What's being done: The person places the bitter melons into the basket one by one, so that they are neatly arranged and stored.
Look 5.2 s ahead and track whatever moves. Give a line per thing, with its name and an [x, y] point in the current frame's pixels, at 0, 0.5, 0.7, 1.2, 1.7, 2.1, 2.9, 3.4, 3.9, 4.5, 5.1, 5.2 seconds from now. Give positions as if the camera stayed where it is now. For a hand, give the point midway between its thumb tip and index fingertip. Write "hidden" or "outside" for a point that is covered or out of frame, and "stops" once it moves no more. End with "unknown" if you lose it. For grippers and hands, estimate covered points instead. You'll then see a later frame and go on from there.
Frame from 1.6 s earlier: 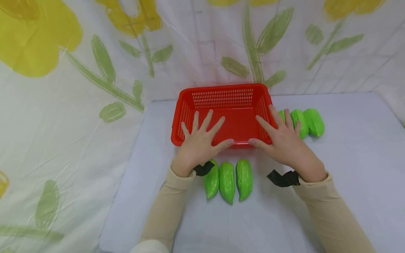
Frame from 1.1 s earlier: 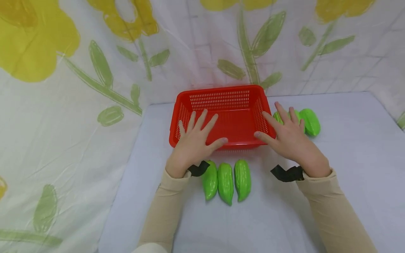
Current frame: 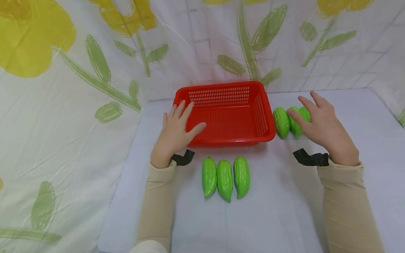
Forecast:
green bitter melon: [306, 117] [306, 117] [306, 117] [306, 117] [306, 117] [308, 117] [308, 118] [309, 117] [309, 116] [302, 104] [271, 104] [266, 105]
left hand: [196, 114] [189, 114] [187, 115] [188, 119] unknown
right hand: [293, 105] [300, 103] [302, 103] unknown

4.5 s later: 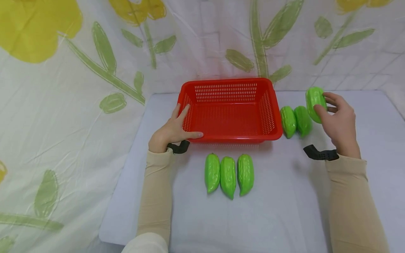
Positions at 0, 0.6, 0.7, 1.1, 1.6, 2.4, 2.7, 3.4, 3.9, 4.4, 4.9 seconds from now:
green bitter melon: [316, 104] [287, 102] [281, 103] [264, 103] [241, 100] [212, 104] [207, 105] [200, 110] [195, 116] stops
right hand: [318, 98] [288, 99] [282, 99] [263, 97] [239, 95] [211, 99] [205, 101] [197, 110] [196, 116] stops

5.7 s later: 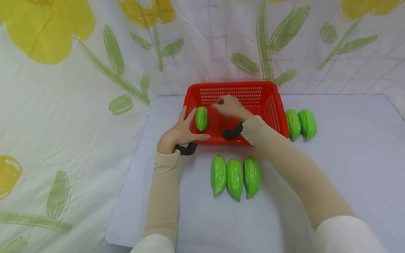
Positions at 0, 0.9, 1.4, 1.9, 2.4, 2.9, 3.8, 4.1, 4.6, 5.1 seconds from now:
right hand: [210, 106] [245, 96] [256, 99] [267, 98] [278, 94] [292, 92] [308, 99] [310, 101] [308, 106] [308, 107]

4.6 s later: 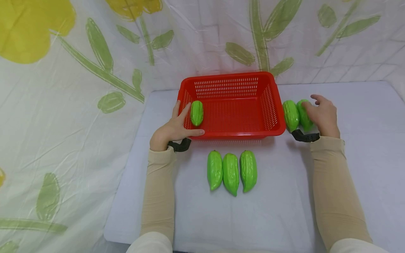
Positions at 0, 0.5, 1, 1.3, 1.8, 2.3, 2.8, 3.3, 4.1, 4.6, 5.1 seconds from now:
green bitter melon: [305, 115] [306, 114] [306, 114] [305, 115] [306, 113] [307, 110] [308, 105] [296, 101] [280, 92] [265, 94] [253, 96]
right hand: [307, 97] [307, 98] [306, 99] [306, 99] [306, 98] [308, 93] [308, 87] [295, 84] [276, 75] [258, 78] [244, 81]

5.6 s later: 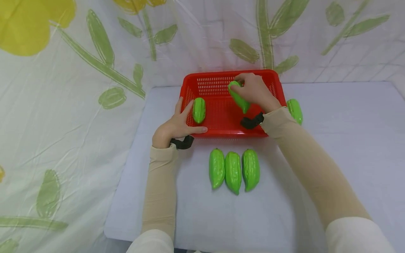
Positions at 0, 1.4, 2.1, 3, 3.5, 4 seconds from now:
green bitter melon: [240, 97] [212, 110] stops
right hand: [230, 83] [207, 101] [205, 102] [205, 91] [209, 88] [215, 86]

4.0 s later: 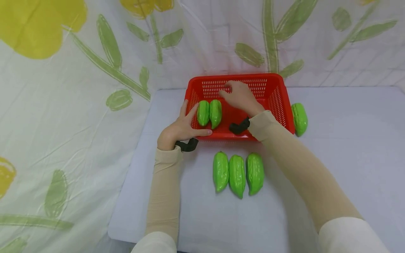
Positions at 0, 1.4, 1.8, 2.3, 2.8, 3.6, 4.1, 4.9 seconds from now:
right hand: [220, 89] [239, 94] [242, 97] [243, 100] [251, 96] [264, 90] [273, 86] [285, 83]

